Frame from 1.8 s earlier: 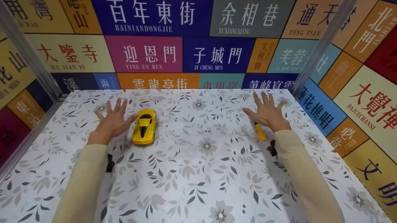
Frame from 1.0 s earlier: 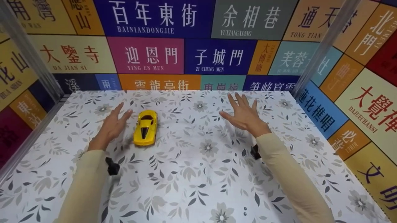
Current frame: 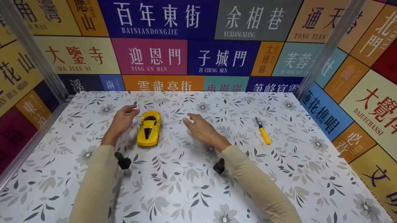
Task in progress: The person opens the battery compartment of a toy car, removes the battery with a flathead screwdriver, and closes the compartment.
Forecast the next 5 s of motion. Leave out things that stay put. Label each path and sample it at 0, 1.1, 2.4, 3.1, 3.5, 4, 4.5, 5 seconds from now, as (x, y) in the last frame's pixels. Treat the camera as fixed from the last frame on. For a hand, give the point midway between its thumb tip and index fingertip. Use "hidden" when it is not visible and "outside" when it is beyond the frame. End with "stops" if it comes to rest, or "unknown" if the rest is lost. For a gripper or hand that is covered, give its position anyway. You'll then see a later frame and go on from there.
yellow toy car: (149, 129) (148, 129) (155, 126) (175, 123) (181, 120) (183, 116) (190, 116) (200, 113)
left hand: (143, 104) (146, 110) (146, 109) (159, 110) (164, 110) (166, 108) (174, 108) (181, 104)
right hand: (190, 113) (163, 128) (170, 128) (199, 119) (208, 113) (209, 115) (212, 115) (224, 111)

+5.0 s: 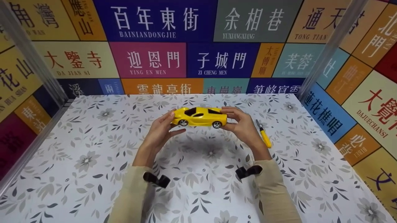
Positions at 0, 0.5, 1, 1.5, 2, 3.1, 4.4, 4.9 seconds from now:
yellow toy car: (199, 117) (203, 117) (207, 119) (204, 120) (199, 120) (199, 138) (202, 131) (205, 127)
black battery cover: hidden hidden (208, 122) (206, 120) (201, 121) (199, 138) (202, 132) (205, 128)
left hand: (180, 108) (183, 110) (191, 123) (188, 118) (180, 112) (184, 114) (190, 114) (198, 121)
right hand: (223, 115) (229, 115) (234, 112) (231, 109) (225, 111) (210, 127) (213, 124) (216, 121)

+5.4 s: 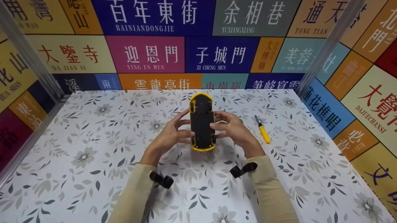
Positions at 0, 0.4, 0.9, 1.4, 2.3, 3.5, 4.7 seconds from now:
yellow toy car: (202, 122) (200, 122) (200, 122) (200, 123) (201, 126) (200, 128) (201, 135)
black battery cover: (202, 123) (200, 124) (200, 123) (200, 123) (201, 126) (205, 116) (228, 114)
left hand: (197, 118) (195, 118) (194, 117) (195, 118) (196, 121) (195, 124) (196, 130)
right hand: (214, 116) (213, 113) (211, 112) (209, 115) (211, 119) (218, 110) (240, 108)

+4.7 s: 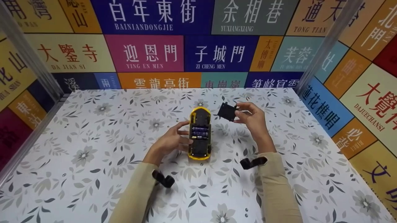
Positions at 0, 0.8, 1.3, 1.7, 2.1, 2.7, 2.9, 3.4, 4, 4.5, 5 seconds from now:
yellow-handled screwdriver: (263, 130) (263, 130) (263, 130) (263, 130) (263, 130) (261, 129) (260, 129) (251, 123) (241, 120) (234, 122) (228, 117)
black battery cover: (227, 112) (231, 125) (230, 128) stops
right hand: (239, 106) (242, 117) (243, 119) (249, 117) (258, 120) (265, 129) (264, 131) (258, 127) (251, 124) (245, 120) (238, 111)

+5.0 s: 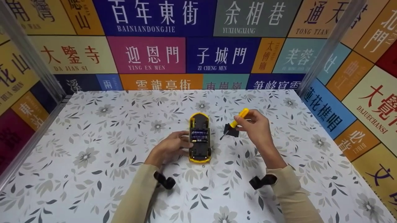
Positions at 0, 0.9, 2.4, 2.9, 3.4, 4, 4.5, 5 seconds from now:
yellow-handled screwdriver: (235, 123) (226, 121) (216, 126) (219, 126) (218, 126) (222, 125) (222, 125) (216, 126)
right hand: (240, 113) (232, 111) (218, 123) (224, 120) (223, 121) (230, 119) (229, 118) (221, 121)

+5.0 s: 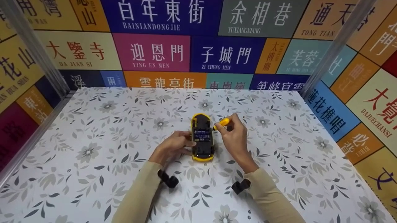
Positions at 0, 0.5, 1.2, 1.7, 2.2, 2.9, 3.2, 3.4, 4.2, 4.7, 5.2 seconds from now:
yellow-handled screwdriver: (220, 125) (230, 127) (227, 124) (226, 125) (226, 122) (227, 124) (226, 124) (225, 125) (225, 125) (225, 129) (229, 125)
right hand: (224, 120) (238, 120) (235, 117) (232, 118) (233, 116) (234, 117) (233, 118) (231, 119) (231, 118) (236, 122) (238, 117)

